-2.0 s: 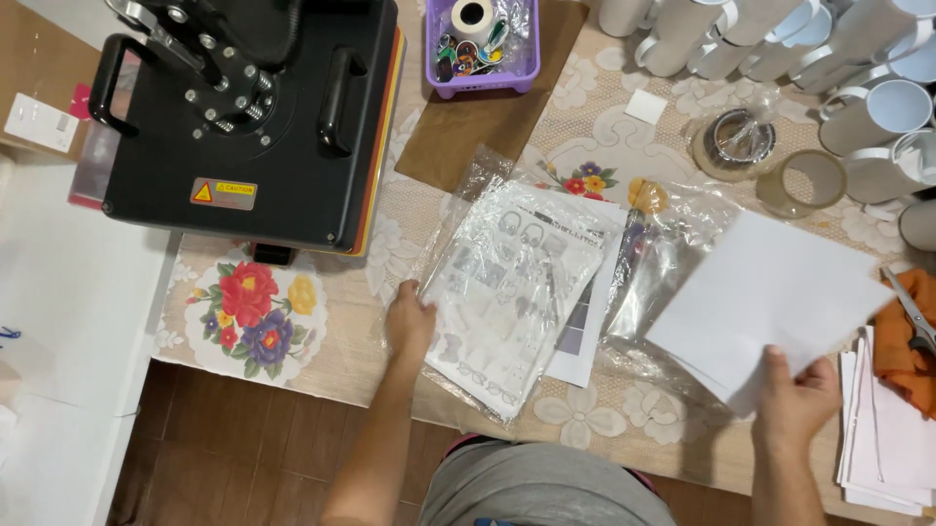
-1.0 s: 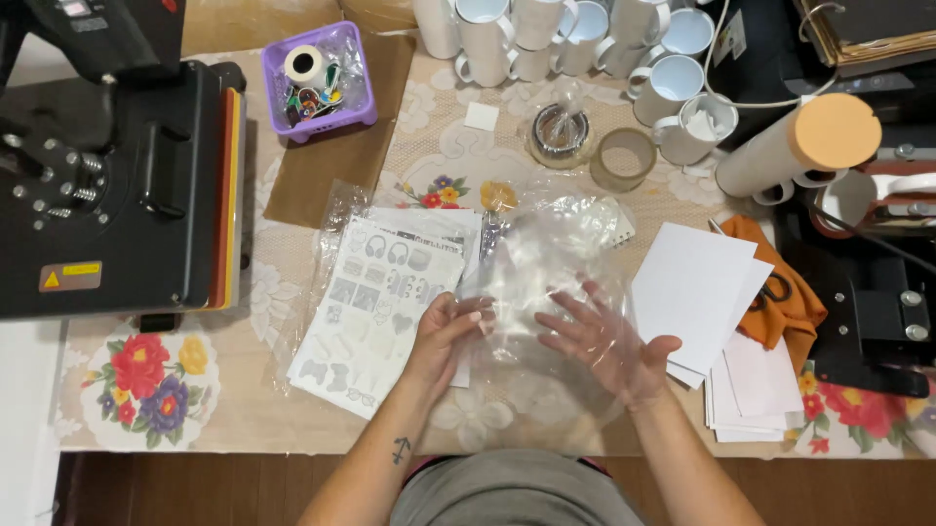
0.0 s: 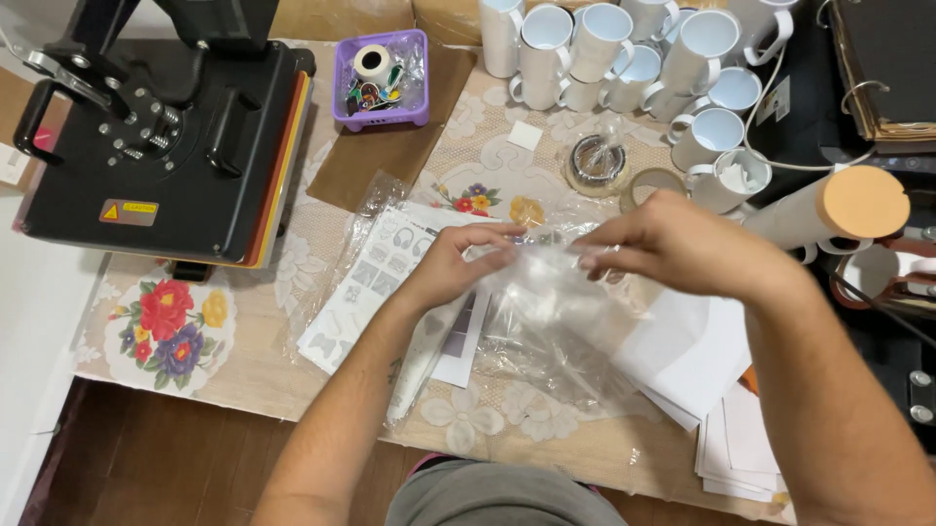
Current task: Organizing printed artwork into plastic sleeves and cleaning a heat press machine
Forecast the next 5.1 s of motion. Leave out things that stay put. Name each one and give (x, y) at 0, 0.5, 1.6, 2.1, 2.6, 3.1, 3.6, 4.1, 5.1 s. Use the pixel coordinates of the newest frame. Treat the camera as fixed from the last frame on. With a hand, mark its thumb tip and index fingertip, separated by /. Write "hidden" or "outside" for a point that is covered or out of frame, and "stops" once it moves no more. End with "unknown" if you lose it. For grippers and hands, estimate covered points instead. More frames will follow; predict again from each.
empty clear plastic sleeve: (563, 314) (556, 279) (539, 303) (568, 312) (546, 327) (553, 323) (547, 303) (547, 312) (540, 321)
left hand: (514, 262)/(521, 246) (450, 220)/(465, 217) (461, 314)/(461, 299) (506, 285)/(518, 278) (510, 317)/(506, 278) (513, 311)/(514, 283) (509, 319)/(493, 304) (496, 344)/(491, 331) (484, 333)/(499, 321)
right hand: (596, 260)/(573, 249) (665, 282)/(674, 252) (618, 313)/(624, 306) (799, 273)/(686, 205) (592, 337)/(586, 291) (598, 330)/(592, 307) (614, 314)/(637, 292) (589, 318)/(597, 312) (575, 336)/(572, 325)

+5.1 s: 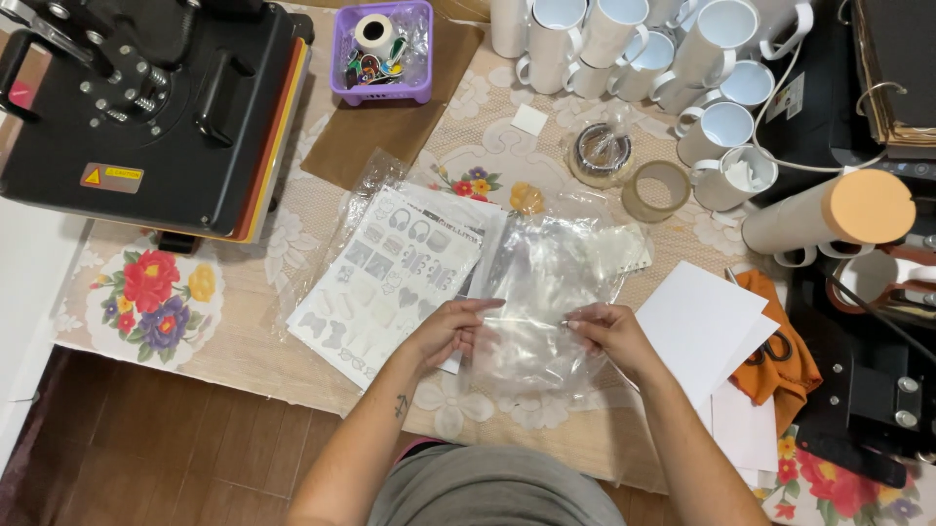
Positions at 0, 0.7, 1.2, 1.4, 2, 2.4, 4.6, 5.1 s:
small stack of white paper: (705, 326) (705, 326) (705, 326) (705, 326) (705, 326) (705, 326) (763, 405) (470, 290)
empty clear plastic sleeve: (538, 310) (616, 316) (682, 338) (803, 321) (633, 352) (604, 352) (650, 320) (650, 320)
crinkled clear plastic bag: (563, 270) (563, 270) (558, 270) (554, 272) (559, 342) stops
left hand: (481, 319)/(497, 308) (565, 291)/(566, 271) (596, 217)/(600, 212) (606, 236)/(596, 237) (490, 350)/(502, 362) (514, 346)/(517, 345) (615, 245)/(605, 193) (359, 267)/(348, 269)
right hand: (572, 326)/(570, 315) (644, 358)/(648, 312) (664, 342)/(677, 343) (741, 301)/(760, 295) (606, 342)/(616, 336) (592, 362)/(588, 348) (756, 443)/(778, 431) (478, 298)/(506, 301)

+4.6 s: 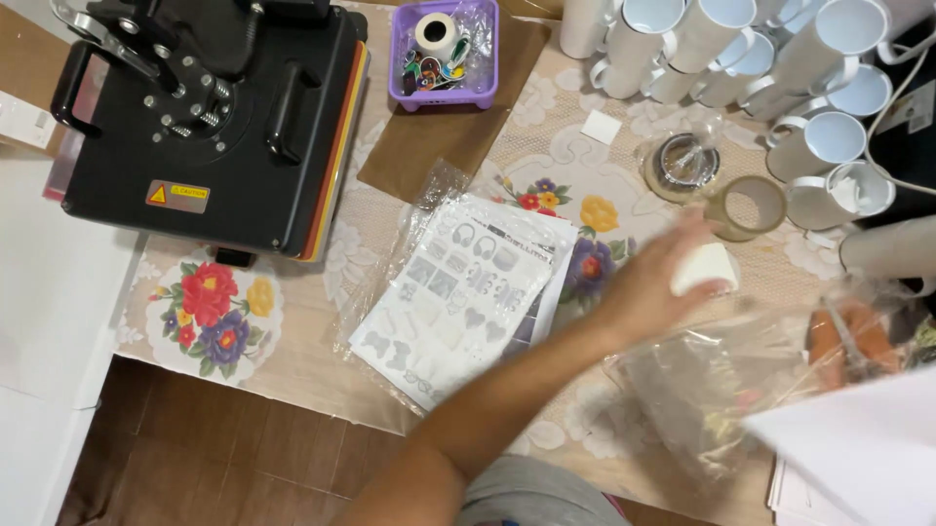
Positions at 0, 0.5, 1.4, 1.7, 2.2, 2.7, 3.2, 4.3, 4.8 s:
small stack of white paper: (863, 446) (522, 301) (602, 297) (799, 307) (846, 363) (748, 445) (628, 404) (526, 266) (523, 256)
plastic sleeve of printed artwork: (450, 300) (436, 313) (439, 312) (465, 298) (514, 261) (515, 260) (521, 257) (508, 272) (510, 262)
color swatch sheet: (538, 300) (538, 300) (557, 277) (717, 243) (767, 315) (693, 431) (595, 482) (486, 285) (484, 283)
left hand: (731, 285)/(716, 225) (413, 280)/(400, 282) (403, 296)/(404, 274) (449, 242)/(464, 257) (586, 372)/(590, 326) (551, 331)/(557, 340) (572, 355)/(606, 325) (560, 369)/(600, 347) (569, 361)/(599, 335)
right hand: (859, 488)/(884, 476) (539, 316)/(565, 317) (629, 313)/(640, 307) (821, 346)/(844, 338) (842, 394)/(856, 381) (777, 447)/(766, 428) (647, 414)/(643, 397) (563, 258)/(568, 258) (507, 324)/(513, 280)

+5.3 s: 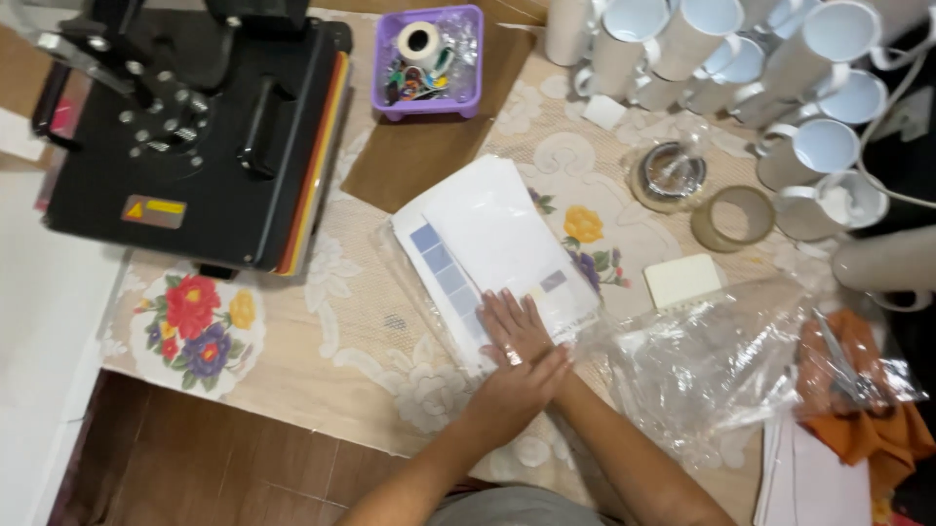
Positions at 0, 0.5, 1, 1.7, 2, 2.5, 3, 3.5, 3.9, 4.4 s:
small stack of white paper: (500, 241) (489, 237) (495, 241) (500, 311) (502, 344) (507, 404) (468, 370) (475, 374) (476, 381) (505, 378)
plastic sleeve of printed artwork: (490, 263) (489, 262) (498, 267) (499, 306) (530, 307) (530, 356) (484, 351) (490, 346) (478, 353) (504, 353)
color swatch sheet: (456, 278) (462, 278) (462, 284) (508, 308) (530, 320) (571, 341) (515, 328) (513, 319) (455, 307) (488, 311)
empty clear plastic sleeve: (731, 365) (731, 365) (731, 365) (731, 365) (731, 365) (731, 365) (719, 353) (737, 346) (559, 327) (504, 340)
crinkled clear plastic bag: (687, 380) (687, 380) (687, 380) (687, 380) (687, 380) (687, 380) (666, 366) (684, 363) (553, 354) (507, 357)
left hand: (537, 385)/(568, 358) (474, 390)/(503, 350) (452, 381)/(467, 359) (420, 367)/(429, 247) (629, 423)/(587, 261) (504, 399)/(489, 321) (450, 335)/(441, 311) (449, 355)/(420, 332) (445, 340)/(435, 335) (463, 375)/(452, 358)
right hand: (481, 348)/(478, 307) (597, 367)/(618, 331) (614, 294)/(607, 292) (594, 275)/(598, 150) (567, 362)/(557, 349) (625, 337)/(624, 318) (715, 390)/(748, 422) (764, 381)/(780, 370) (618, 317)/(621, 299) (546, 336)/(582, 323)

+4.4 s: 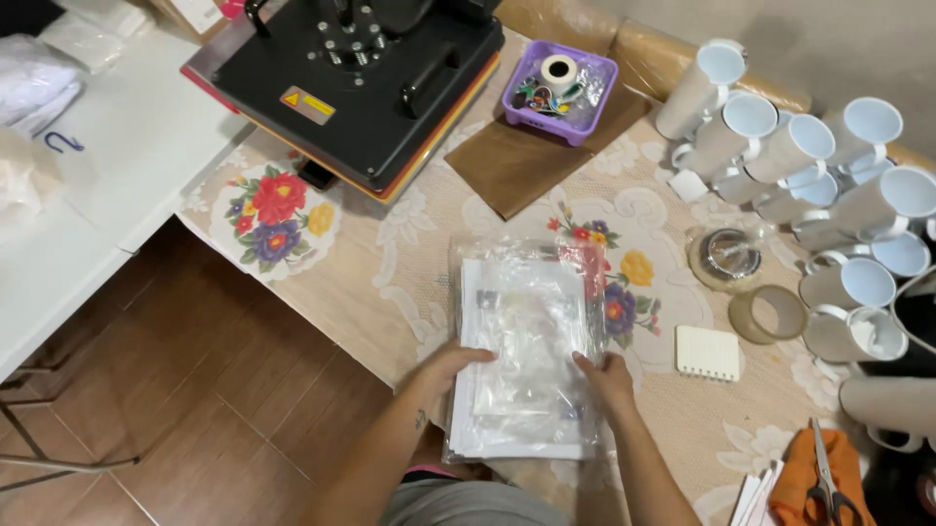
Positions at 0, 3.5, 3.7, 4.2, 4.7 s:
plastic sleeve of printed artwork: (524, 355) (251, 23) stops
left hand: (484, 356)/(474, 342) outside outside (112, 19)/(120, 3) (292, 94)/(384, 129)

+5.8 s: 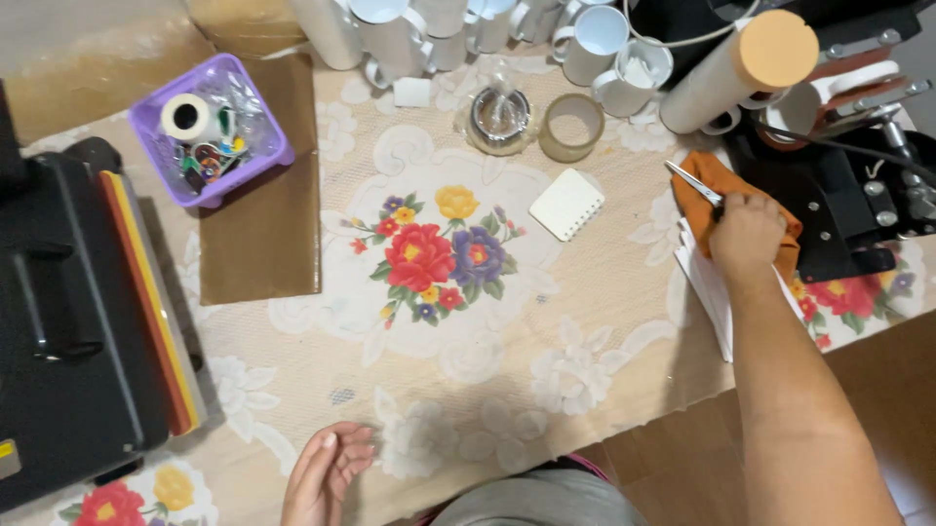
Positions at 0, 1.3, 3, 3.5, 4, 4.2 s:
black-handled scissors: (714, 197) (530, 299) stops
orange cloth: (724, 205) (708, 192) hidden hidden outside outside
purple plastic basket: (209, 129) (201, 135) (389, 211) stops
heat press sliding tray with black handle: hidden hidden (124, 458) (95, 494) (80, 488) (63, 504)
left hand: (334, 437)/(358, 425) (218, 193)/(217, 191) (163, 445)/(82, 467) (143, 499)/(59, 523) (124, 486)/(38, 502) (116, 514)/outside
right hand: (726, 212)/(732, 204) (696, 247)/(720, 208) unknown

